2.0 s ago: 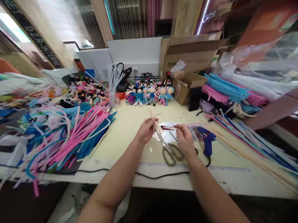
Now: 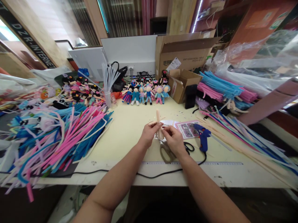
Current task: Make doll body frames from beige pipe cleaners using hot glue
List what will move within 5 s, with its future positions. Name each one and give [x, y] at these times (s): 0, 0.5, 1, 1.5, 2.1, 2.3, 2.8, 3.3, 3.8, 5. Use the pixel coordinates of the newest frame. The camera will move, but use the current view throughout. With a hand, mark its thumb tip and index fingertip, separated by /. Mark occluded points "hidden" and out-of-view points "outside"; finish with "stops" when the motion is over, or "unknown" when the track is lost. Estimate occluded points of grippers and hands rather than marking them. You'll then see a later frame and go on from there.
beige pipe cleaner doll frame: [159, 124] [158, 124] [158, 124] [157, 124] [150, 120] stops
large scissors with olive-gray handles: [165, 151] [165, 151] [165, 151] [165, 151] [164, 147] [167, 143] [168, 141] stops
left hand: [162, 124]/[163, 124] [161, 124]/[162, 125] [162, 124]/[162, 126] [161, 124]/[162, 127] [155, 120]/[154, 121] [151, 119]/[150, 118] [151, 119]/[150, 119] [152, 119]/[152, 119] [154, 120]/[153, 120] [155, 124]/[153, 120]
right hand: [163, 131]/[163, 133] [164, 131]/[164, 133] [163, 132]/[163, 135] [163, 131]/[163, 133] [170, 152]/[168, 145] [171, 148]/[167, 140] [164, 152]/[167, 131] [164, 149]/[164, 131] [166, 146]/[164, 130] [166, 144]/[164, 134]

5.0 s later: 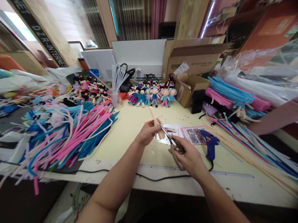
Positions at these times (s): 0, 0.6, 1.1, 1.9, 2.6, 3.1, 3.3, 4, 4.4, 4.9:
beige pipe cleaner doll frame: [156, 121] [155, 121] [156, 121] [145, 116] [146, 118] stops
large scissors with olive-gray handles: [172, 144] [172, 144] [172, 144] [174, 153] [175, 158] stops
left hand: [163, 127]/[160, 123] [162, 127]/[160, 123] [163, 128]/[161, 124] [152, 119]/[150, 117] [154, 119]/[151, 119] [153, 118]/[151, 120] [151, 118]/[150, 120] [153, 118]/[151, 121] [152, 118]/[151, 121] [150, 117]/[152, 121]
right hand: [173, 148]/[171, 138] [172, 148]/[170, 138] [172, 148]/[171, 138] [176, 157]/[177, 156] [167, 137]/[167, 139] [185, 77]/[183, 75] [194, 68]/[194, 69] [167, 118]/[168, 117] [165, 108]/[165, 108] [190, 82]/[190, 76]

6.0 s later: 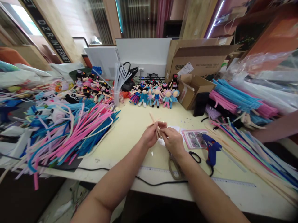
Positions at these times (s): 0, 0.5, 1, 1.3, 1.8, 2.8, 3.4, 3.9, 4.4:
beige pipe cleaner doll frame: [156, 126] [155, 126] [164, 127] [169, 127] [170, 128] [152, 118] [151, 118] [152, 119] [154, 119]
left hand: [158, 122]/[163, 124] [156, 122]/[160, 123] [168, 128]/[164, 136] [169, 129]/[168, 135] [168, 129]/[172, 134] [156, 120]/[155, 124] [154, 120]/[154, 124] [154, 120]/[155, 125] [157, 120]/[157, 125]
right hand: [162, 131]/[160, 132] [161, 133]/[159, 136] [167, 128]/[164, 129] [172, 125]/[169, 123] [174, 124]/[168, 125] [173, 127]/[174, 125] [188, 71]/[186, 69] [193, 81]/[194, 77] [226, 122]/[224, 114]

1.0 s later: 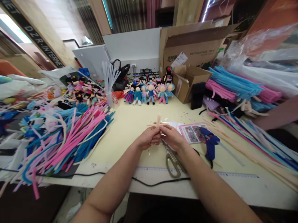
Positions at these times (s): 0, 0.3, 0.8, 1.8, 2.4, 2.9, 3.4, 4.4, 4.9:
beige pipe cleaner doll frame: [158, 125] [163, 124] [163, 126] [145, 117] [145, 117] [146, 117] [147, 117] [155, 122] [156, 122]
blue hot glue gun: [210, 139] [210, 139] [210, 139] [210, 139] [210, 139] [210, 139] [210, 139] [217, 128] [180, 125]
left hand: [162, 126]/[158, 135] [163, 127]/[163, 133] [162, 128]/[166, 132] [149, 118]/[149, 122] [148, 119]/[149, 123] [148, 118]/[149, 124] [150, 119]/[151, 123] [157, 122]/[157, 125] [156, 125]/[159, 127]
right hand: [160, 126]/[158, 128] [166, 122]/[163, 121] [167, 121]/[161, 123] [166, 124]/[168, 122] [179, 62]/[176, 60] [186, 73]/[187, 67] [223, 114]/[221, 106] [209, 129]/[205, 130] [175, 128]/[175, 132]

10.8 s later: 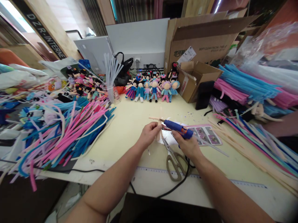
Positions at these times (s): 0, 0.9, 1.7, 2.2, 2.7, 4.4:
blue hot glue gun: [179, 129] [180, 129] [180, 129] [180, 129] [181, 129] [202, 127]
right hand: [173, 131]/[175, 135] [173, 131]/[174, 134] [173, 131]/[174, 133] [173, 131]/[173, 132] [173, 130]/[173, 132] [196, 127]/[194, 133]

